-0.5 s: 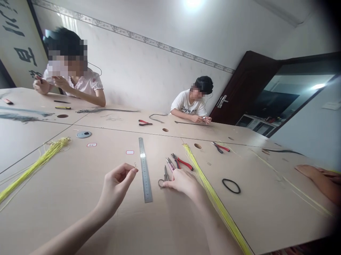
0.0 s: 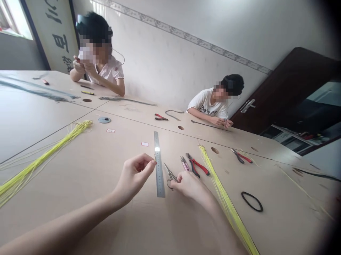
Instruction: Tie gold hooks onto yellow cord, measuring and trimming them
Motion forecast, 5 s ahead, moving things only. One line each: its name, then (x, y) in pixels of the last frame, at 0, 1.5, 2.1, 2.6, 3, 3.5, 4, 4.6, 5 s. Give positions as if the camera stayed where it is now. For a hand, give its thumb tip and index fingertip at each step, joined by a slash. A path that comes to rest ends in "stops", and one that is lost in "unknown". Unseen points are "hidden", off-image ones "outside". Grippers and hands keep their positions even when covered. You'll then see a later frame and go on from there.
small metal scissors: (172, 177) (167, 192) (167, 194) stops
gold hook with yellow cord: (156, 159) (160, 165) (160, 166) stops
left hand: (154, 161)/(153, 170) (158, 169)/(155, 179) (158, 172)/(155, 182) stops
right hand: (172, 184)/(182, 187) (147, 201)/(168, 207) (146, 203)/(167, 213) (144, 206)/(167, 215) (143, 205)/(166, 214) (143, 204)/(167, 215) stops

